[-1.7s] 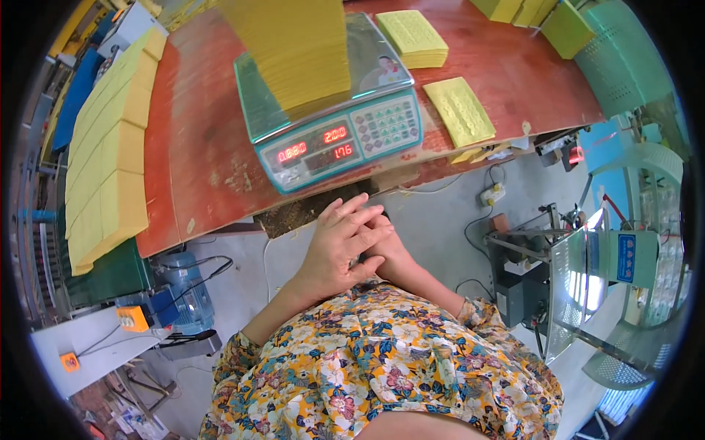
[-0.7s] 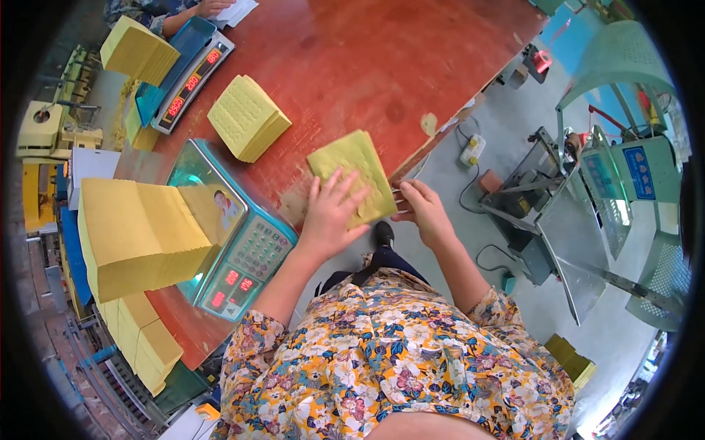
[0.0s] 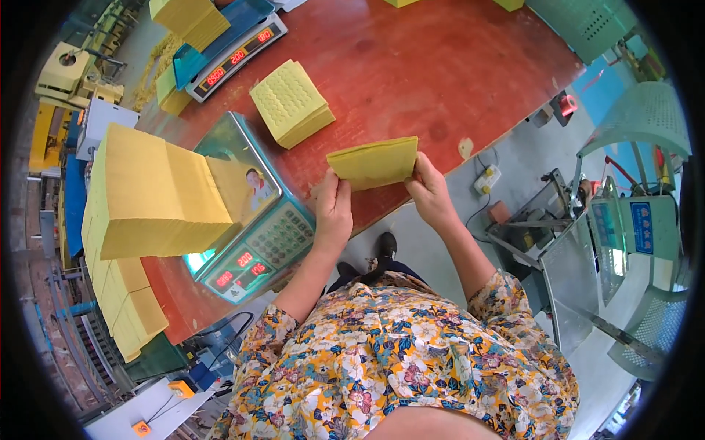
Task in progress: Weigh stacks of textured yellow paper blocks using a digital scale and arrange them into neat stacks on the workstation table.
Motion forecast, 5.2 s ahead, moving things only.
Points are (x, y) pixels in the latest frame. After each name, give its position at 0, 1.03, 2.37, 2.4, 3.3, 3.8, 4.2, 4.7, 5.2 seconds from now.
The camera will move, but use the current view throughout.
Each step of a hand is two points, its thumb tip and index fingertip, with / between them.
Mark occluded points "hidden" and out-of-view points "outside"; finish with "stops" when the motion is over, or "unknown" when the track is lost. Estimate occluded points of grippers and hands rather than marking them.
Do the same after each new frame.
thin sheaf of yellow paper: (373, 163) (106, 197) (126, 152) (127, 153) hidden hidden hidden hidden hidden
tall stack of yellow paper: (156, 198) (156, 198) (156, 198) (156, 198) (156, 198) (156, 198) (159, 185) (174, 205) (177, 209)
left hand: (346, 179)/(347, 162) (82, 239)/(93, 242) (101, 186)/(104, 191) (101, 186)/(105, 190) (159, 299)/(164, 295) (158, 286)/(164, 281) (149, 218)/(164, 193) (181, 246)/(196, 221) (120, 216)/(144, 194)
right hand: (411, 179)/(400, 161) (114, 185)/(119, 152) (123, 145)/(128, 114) (124, 144)/(128, 113) (253, 235)/(242, 229) (257, 228)/(246, 222) (224, 178)/(220, 168) (261, 230)/(255, 215) (266, 219)/(258, 221)

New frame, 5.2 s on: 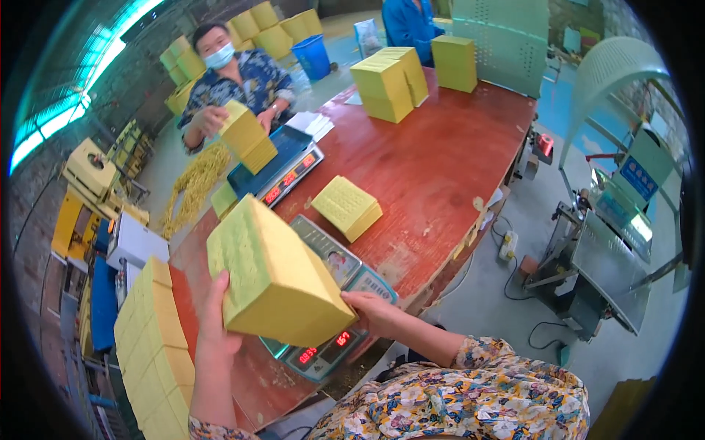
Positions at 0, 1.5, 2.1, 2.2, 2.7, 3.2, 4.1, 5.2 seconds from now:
tall stack of yellow paper: (275, 275) (452, 80) (441, 70) stops
yellow paper block: (180, 412) (180, 412) (180, 412) (180, 412) (180, 412) (180, 412) (180, 412) (194, 408)
left hand: (218, 274)/(238, 265) (448, 62)/(440, 78) (431, 53)/(424, 69) (432, 61)/(422, 76) (458, 92)/(432, 82) (465, 97)/(443, 82) (337, 383)/(326, 371) (185, 401)/(178, 398)
right hand: (344, 293)/(334, 301) (471, 118)/(479, 106) (457, 105)/(466, 92) (459, 105)/(467, 91) (464, 100)/(469, 91) (467, 104)/(466, 100) (361, 283)/(357, 286) (262, 435)/(258, 437)

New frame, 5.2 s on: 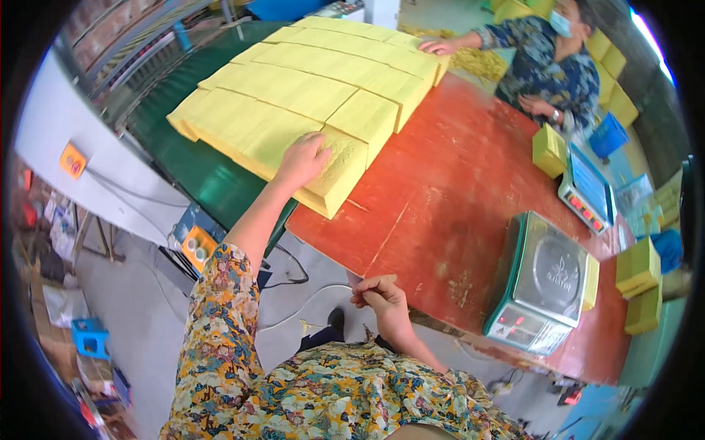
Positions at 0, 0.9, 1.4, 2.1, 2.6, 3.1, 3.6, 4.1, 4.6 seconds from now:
yellow paper block: (328, 170) (376, 274) (578, 253) (565, 259) stops
yellow paper block: (366, 121) (366, 121) (366, 121) (366, 121) (376, 142) (415, 259) (388, 284) (385, 299) (391, 300)
left hand: (329, 152)/(323, 138) (356, 268)/(361, 237) (551, 249)/(553, 243) (418, 154)/(401, 139) (374, 153)/(369, 121) (378, 273)/(403, 248) (347, 292)/(366, 281) (358, 306)/(369, 294) (358, 304)/(375, 295)
right hand: (365, 292)/(360, 289) (365, 305)/(353, 289) (592, 294)/(602, 273) (578, 282)/(586, 262) (502, 259)/(505, 235) (429, 247)/(434, 232) (417, 291)/(428, 277) (424, 304)/(425, 292) (431, 311)/(433, 305)

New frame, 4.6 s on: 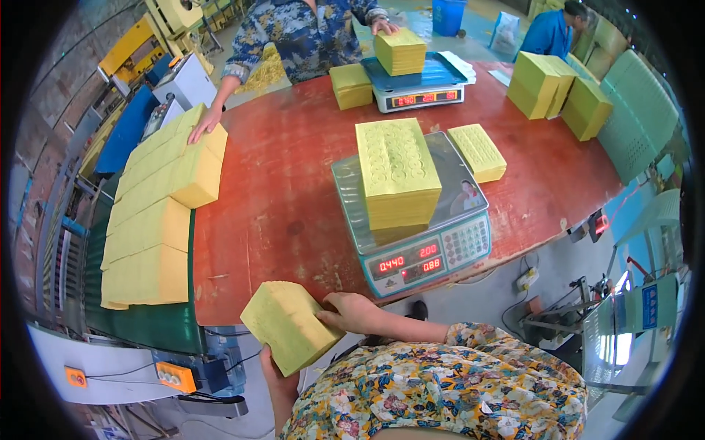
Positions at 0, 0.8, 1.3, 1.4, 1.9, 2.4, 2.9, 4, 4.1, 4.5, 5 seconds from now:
yellow paper block: (398, 174) (398, 174) (398, 174) (398, 174) (398, 174) (398, 174) (412, 181) (411, 173) stops
yellow paper block: (291, 326) (348, 156) (389, 126) (387, 126) (391, 134) (379, 133) (399, 112) (408, 114) stops
left hand: (264, 346)/(278, 330) (274, 195)/(281, 171) (337, 103)/(352, 113) (335, 105)/(351, 116) (341, 108)/(350, 115) (322, 141)/(332, 136) (374, 149)/(374, 140) (347, 389)/(353, 384) (348, 391)/(353, 386) (364, 394)/(371, 388) (369, 383)/(377, 378)
right hand: (318, 314)/(328, 304) (401, 164)/(389, 146) (424, 135)/(410, 134) (423, 136)/(409, 135) (424, 140)/(410, 138) (434, 148)/(422, 137) (438, 123)/(421, 112) (416, 363)/(404, 349) (415, 371)/(402, 358) (412, 391)/(399, 380) (403, 386)/(390, 376)

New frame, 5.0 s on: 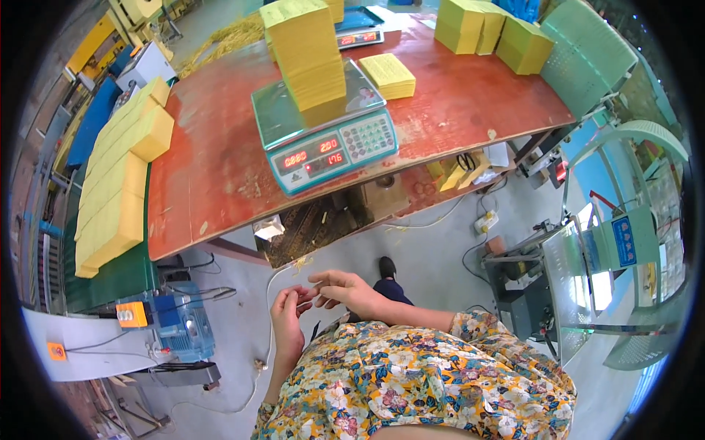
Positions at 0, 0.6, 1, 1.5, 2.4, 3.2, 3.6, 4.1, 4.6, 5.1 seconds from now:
thin sheaf of yellow paper: hidden hidden (388, 67) (397, 64) outside (294, 12) (291, 16) hidden hidden hidden
left hand: (293, 292)/(302, 288) (394, 117)/(396, 115) (393, 90)/(389, 82) (401, 87)/(399, 85) outside/(270, 8) (265, 20)/(264, 31) (260, 24)/(260, 36) (230, 107)/(237, 108) (256, 145)/(262, 147) (253, 116)/(257, 117)
right hand: (323, 289)/(311, 282) (402, 175)/(389, 173) (437, 124)/(427, 122) (439, 110)/(427, 111) outside (317, 5)/outside (317, 7)/(317, 1) (356, 29)/(347, 24) (371, 60)/(363, 58) (372, 65)/(365, 62)

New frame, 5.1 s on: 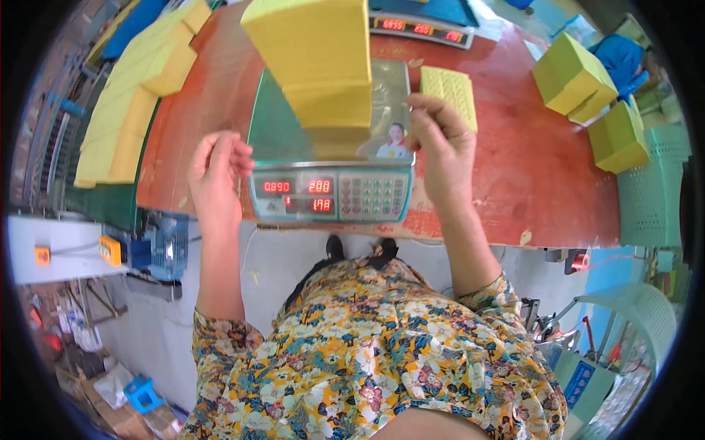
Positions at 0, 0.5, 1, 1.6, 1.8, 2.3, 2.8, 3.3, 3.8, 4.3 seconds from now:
thin sheaf of yellow paper: hidden hidden (450, 94) (451, 95) (460, 100) (474, 150) outside outside outside outside
left hand: (226, 138)/(235, 138) (417, 142)/(421, 137) (452, 126)/(452, 114) (450, 124)/(451, 120) (457, 129)/(461, 123) (448, 161)/(443, 122) outside outside/(261, 1) outside/(269, 10) outside
right hand: (415, 114)/(408, 104) (449, 172)/(443, 162) (495, 220)/(492, 210) (489, 210)/(483, 201) (486, 209)/(479, 201) (483, 184)/(480, 163) (422, 0)/outside outside outside outside

